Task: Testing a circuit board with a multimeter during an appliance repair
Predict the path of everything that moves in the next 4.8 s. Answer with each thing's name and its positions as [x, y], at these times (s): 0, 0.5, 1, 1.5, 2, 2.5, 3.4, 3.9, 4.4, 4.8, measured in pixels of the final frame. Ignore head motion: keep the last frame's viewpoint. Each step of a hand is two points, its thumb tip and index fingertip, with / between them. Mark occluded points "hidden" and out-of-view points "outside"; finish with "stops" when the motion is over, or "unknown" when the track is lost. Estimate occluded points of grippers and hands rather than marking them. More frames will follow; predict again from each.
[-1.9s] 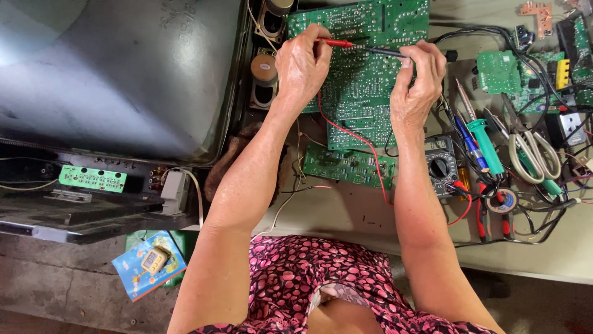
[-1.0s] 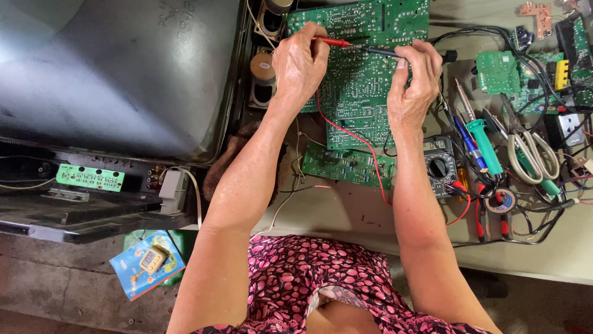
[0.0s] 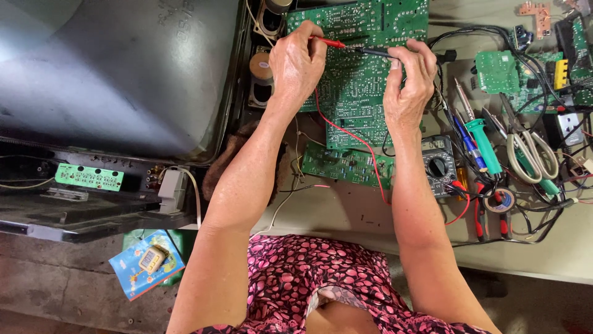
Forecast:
black multimeter probe: [381, 53] [380, 52] [376, 53] [375, 53] [375, 53] [377, 54] [381, 56] [392, 56] [398, 54] [397, 55]
left hand: [312, 41]/[320, 42] [312, 40]/[318, 44] [311, 40]/[315, 42] [310, 39]/[315, 42] [310, 40]/[315, 41] [312, 40]/[317, 45] [317, 44]/[321, 45] [317, 45]/[324, 45] [323, 44]/[329, 43] [324, 45]/[331, 42]
right hand: [399, 61]/[391, 54] [397, 62]/[389, 53] [393, 63]/[386, 53] [391, 64]/[384, 55] [393, 62]/[386, 53] [396, 62]/[386, 55] [399, 62]/[391, 55] [408, 61]/[399, 54] [416, 59]/[406, 54] [413, 60]/[404, 54]

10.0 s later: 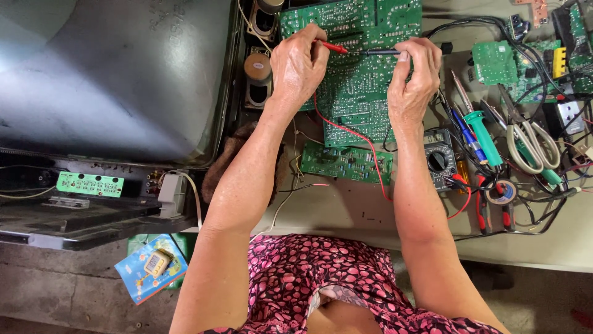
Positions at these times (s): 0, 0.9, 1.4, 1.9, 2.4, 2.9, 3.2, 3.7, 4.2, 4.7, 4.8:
red multimeter probe: [329, 46] [326, 42] [324, 30] [323, 31] [323, 30] [319, 29] [318, 31] stops
black multimeter probe: [389, 52] [387, 50] [385, 42] [383, 40] [381, 39] [375, 41] [375, 42] [373, 43] stops
left hand: [317, 45]/[323, 44] [313, 40]/[319, 40] [310, 32]/[316, 30] [308, 31]/[315, 28] [308, 31]/[315, 31] [306, 29]/[311, 30] [304, 32]/[311, 30] [303, 32]/[309, 31] stops
right hand: [407, 54]/[397, 50] [405, 54]/[395, 48] [403, 51]/[393, 40] [400, 50]/[391, 40] [399, 50]/[390, 41] [389, 52]/[379, 43] [393, 53]/[383, 44] [390, 54]/[381, 44] stops

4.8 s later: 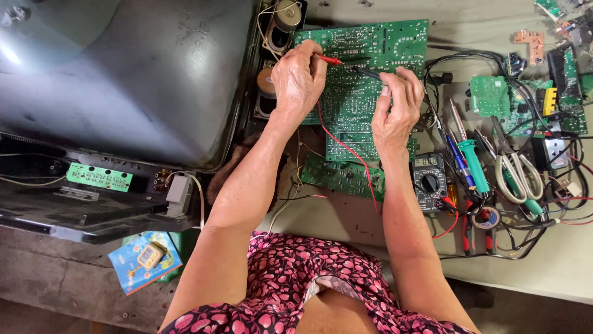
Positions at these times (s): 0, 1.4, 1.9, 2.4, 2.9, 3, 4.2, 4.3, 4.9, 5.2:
red multimeter probe: [325, 58] [326, 52] [325, 52] [328, 53] [331, 52] [332, 52] [341, 53] [341, 53] [335, 49] [326, 52]
black multimeter probe: [374, 75] [371, 68] [369, 68] [373, 67] [376, 67] [377, 67] [389, 64] [389, 64] [384, 65] [370, 70]
left hand: [314, 59]/[318, 60] [315, 58]/[321, 49] [314, 57]/[320, 51] [317, 58]/[323, 49] [320, 58]/[326, 48] [320, 58]/[326, 48] [329, 60]/[336, 47] [329, 60]/[336, 47] [323, 57]/[329, 48] [314, 57]/[321, 50]
right hand: [389, 89]/[381, 78] [383, 89]/[379, 72] [380, 88]/[375, 72] [383, 89]/[381, 72] [386, 86]/[381, 71] [387, 86]/[382, 72] [400, 86]/[397, 70] [400, 86]/[396, 70] [395, 87]/[391, 71] [381, 91]/[376, 73]

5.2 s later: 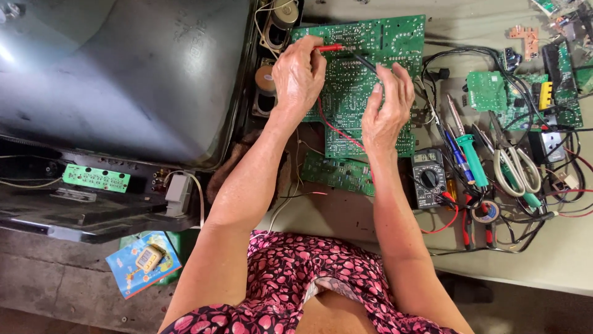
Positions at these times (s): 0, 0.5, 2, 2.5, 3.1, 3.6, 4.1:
red multimeter probe: [324, 48] [317, 48] [312, 49] stops
black multimeter probe: [370, 65] [358, 68] stops
left hand: [313, 53]/[320, 46] [308, 52]/[311, 48] [303, 53]/[306, 49] stops
right hand: [380, 86]/[375, 69] [368, 89]/[366, 71] [358, 89]/[356, 73] [362, 89]/[357, 74] stops

